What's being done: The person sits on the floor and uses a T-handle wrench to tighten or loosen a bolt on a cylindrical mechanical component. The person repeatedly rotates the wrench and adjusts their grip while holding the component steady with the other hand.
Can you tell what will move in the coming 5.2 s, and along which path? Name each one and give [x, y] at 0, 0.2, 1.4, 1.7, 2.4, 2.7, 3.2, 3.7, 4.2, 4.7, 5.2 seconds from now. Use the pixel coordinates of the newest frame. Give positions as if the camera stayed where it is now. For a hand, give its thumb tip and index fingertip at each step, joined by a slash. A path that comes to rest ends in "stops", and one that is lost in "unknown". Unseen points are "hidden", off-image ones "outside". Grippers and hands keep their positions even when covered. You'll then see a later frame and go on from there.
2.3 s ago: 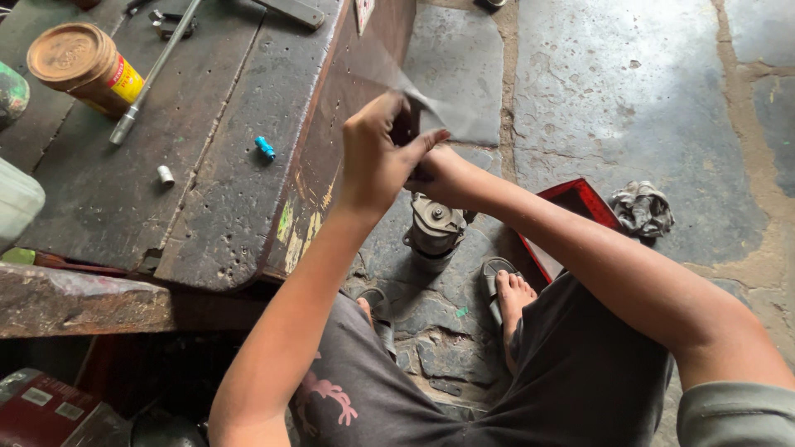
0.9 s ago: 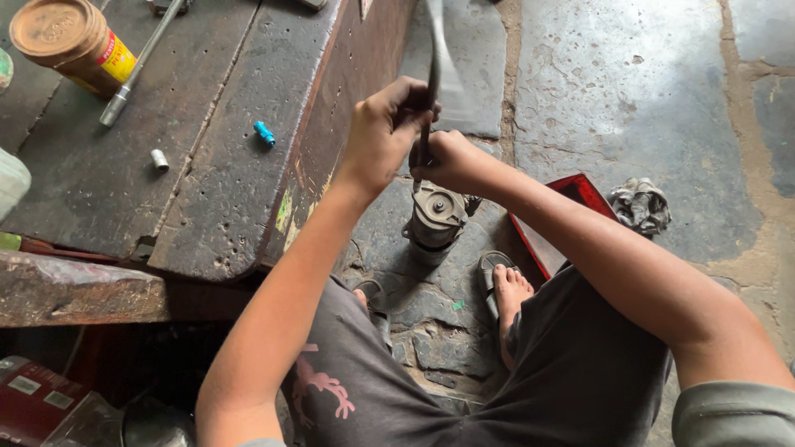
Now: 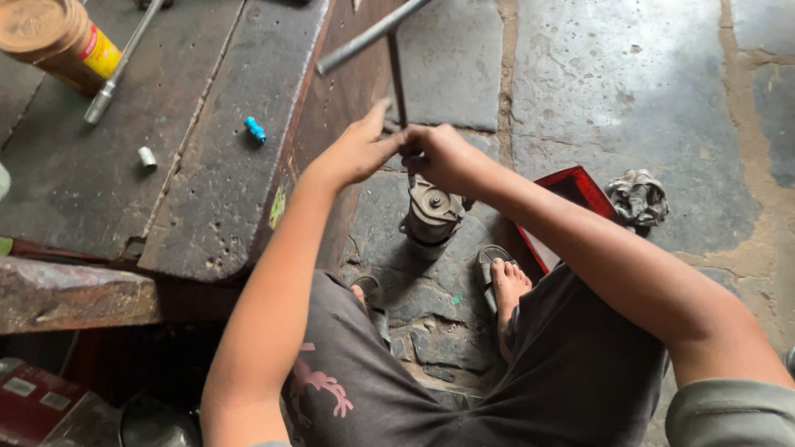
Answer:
metal T-handle wrench: [397, 81] [414, 73] [573, 35] [627, 67] [600, 24] [569, 54] [474, 89] [450, 119] [493, 138] [493, 146] [461, 139]
long thin metal bolt: hidden [413, 179] [432, 72] [479, 146] [536, 236] stops
left hand: [416, 134]/[400, 113] [395, 175]/[386, 142] [408, 109]/[404, 114] [499, 214]/[486, 201] [541, 227]/[537, 214] [516, 230]/[518, 214] [445, 137]/[433, 104] [462, 128]/[462, 123] [504, 156]/[500, 134] [515, 165]/[500, 138] [509, 117]/[513, 74]
right hand: [408, 163]/[403, 150] [412, 155]/[414, 143] [530, 61]/[538, 49] [605, 69]/[605, 69] [559, 53]/[577, 58] [544, 66]/[560, 67] [462, 137]/[467, 128] [455, 200]/[461, 182] [519, 155]/[496, 148] [581, 97]/[534, 89] [556, 76]/[515, 55]

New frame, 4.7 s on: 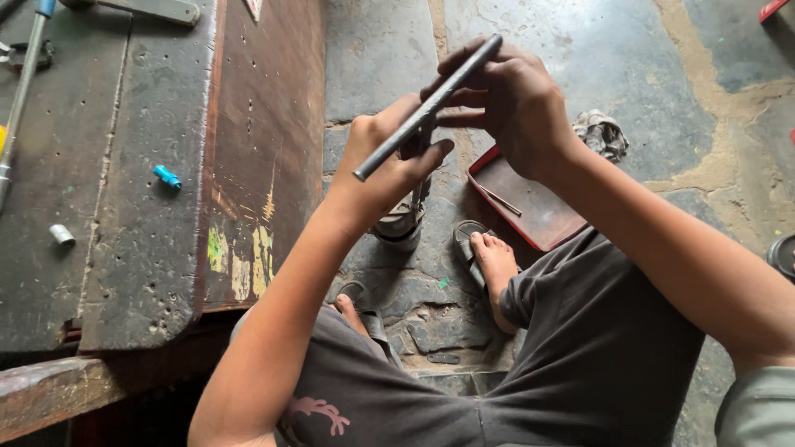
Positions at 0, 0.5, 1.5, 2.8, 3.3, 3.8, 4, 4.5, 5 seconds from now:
metal T-handle wrench: [425, 130] [386, 134] [423, 149] [391, 105] [354, 135] [359, 156] [328, 151] [343, 166] [358, 136]
cylindrical starter motor: [400, 220] [400, 220] [404, 222] [395, 216] [387, 211] stops
left hand: [450, 144]/[431, 120] [422, 102]/[416, 56] [501, 122]/[468, 119] [413, 109]/[411, 46] [341, 116]/[339, 87] [356, 109]/[347, 125] [330, 99]/[350, 77] [326, 110]/[336, 121] [332, 117]/[332, 74]
right hand: [497, 60]/[449, 63] [461, 46]/[420, 32] [412, 187]/[414, 163] [423, 212]/[404, 178] [452, 30]/[412, 54] [372, 91]/[371, 99] [376, 105]/[366, 81] [365, 213]/[370, 198] [375, 188]/[379, 179]

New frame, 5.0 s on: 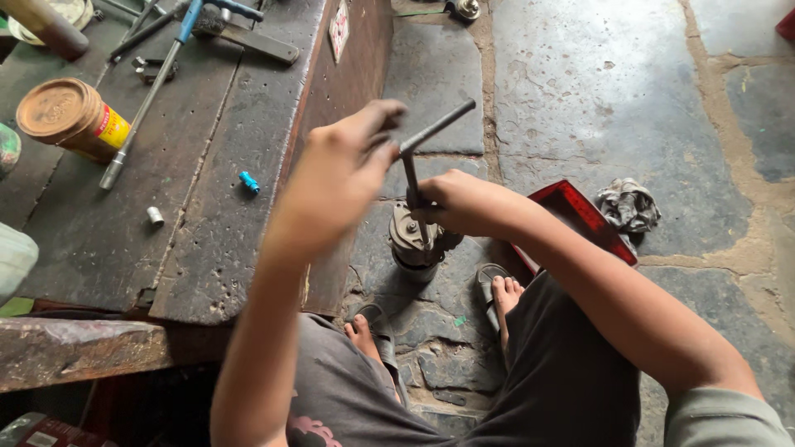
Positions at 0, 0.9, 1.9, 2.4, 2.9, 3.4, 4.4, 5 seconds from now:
metal T-handle wrench: [410, 171] [428, 176] [437, 187] [427, 180] [426, 176] [432, 174] [422, 179] [434, 177]
left hand: [395, 153]/[401, 118] [422, 180]/[438, 171] [437, 192]/[452, 174] [447, 181]/[431, 174] [424, 188]/[434, 171] [440, 189]/[435, 176] [441, 187]/[428, 162] [441, 192]/[429, 181]
right hand: [414, 219]/[419, 211] [426, 222]/[418, 207] [435, 230]/[442, 223] [426, 230]/[429, 224] [428, 226]/[441, 221] [431, 226]/[438, 218] [428, 229]/[432, 223] [431, 229]/[438, 223]

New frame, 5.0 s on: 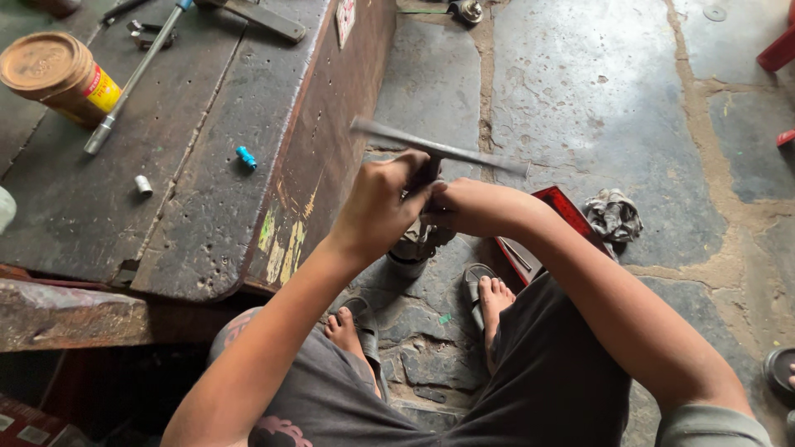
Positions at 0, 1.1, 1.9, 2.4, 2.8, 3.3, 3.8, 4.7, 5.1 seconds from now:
metal T-handle wrench: [432, 170] [415, 170] [433, 180] [433, 177] [417, 177] [427, 174] [432, 171] [441, 161] [436, 152]
left hand: [439, 185]/[429, 172] [435, 179]/[415, 165] [444, 190]/[435, 180] [434, 193]/[434, 182] [442, 193]/[423, 171] [431, 181]/[422, 163] [428, 182]/[432, 161] [437, 174]/[440, 158] [438, 171]/[443, 149]

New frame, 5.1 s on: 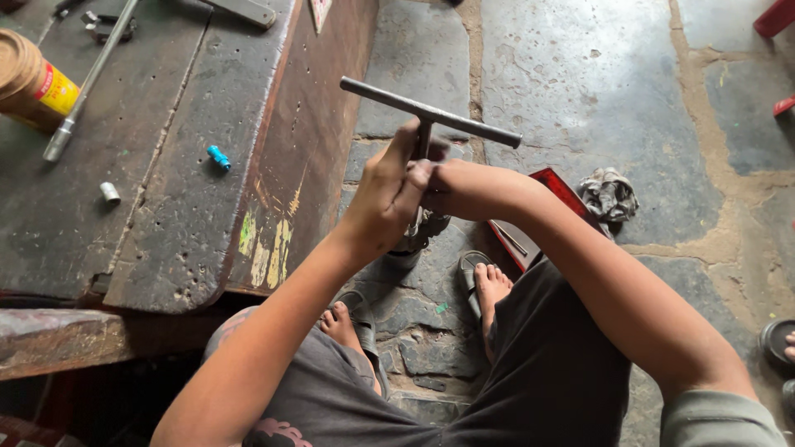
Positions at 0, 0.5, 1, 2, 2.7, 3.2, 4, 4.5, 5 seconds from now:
metal T-handle wrench: [424, 140] [427, 156] [441, 152] [425, 170] [424, 161] [437, 173] [392, 151] [419, 150] [411, 150]
left hand: [425, 161]/[429, 138] [438, 170]/[417, 162] [433, 172]/[446, 153] [442, 183]/[426, 172] [438, 174]/[421, 159] [436, 193]/[440, 174] [409, 169]/[417, 144] [432, 171]/[428, 152] [431, 159]/[414, 143]
right hand: [421, 205]/[424, 200] [422, 214]/[428, 209] [425, 210]/[428, 204] [425, 219]/[421, 216] [414, 212]/[418, 209] [429, 221]/[431, 220] [406, 209]/[413, 204] stops

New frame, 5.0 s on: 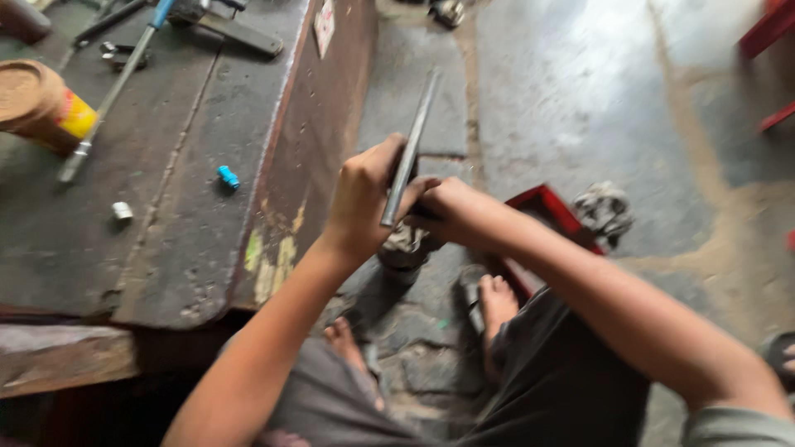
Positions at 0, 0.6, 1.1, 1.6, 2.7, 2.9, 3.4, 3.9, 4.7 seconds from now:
metal T-handle wrench: [411, 168] [416, 162] [420, 163] [438, 156] [438, 157] [441, 152] [442, 169] [445, 168] [437, 162]
left hand: [431, 177]/[414, 161] [439, 180]/[419, 154] [438, 171]/[414, 153] [443, 174]/[431, 162] [450, 179]/[427, 163] [444, 177]/[439, 158] [453, 186]/[430, 171] [444, 183]/[440, 166] [442, 184]/[436, 160]
right hand: [410, 224]/[414, 214] [413, 222]/[412, 207] [418, 222]/[413, 204] [427, 219]/[426, 203] [426, 222]/[432, 212] [431, 218]/[432, 207] [427, 224]/[423, 211] [424, 224]/[427, 209] [424, 224]/[420, 209]

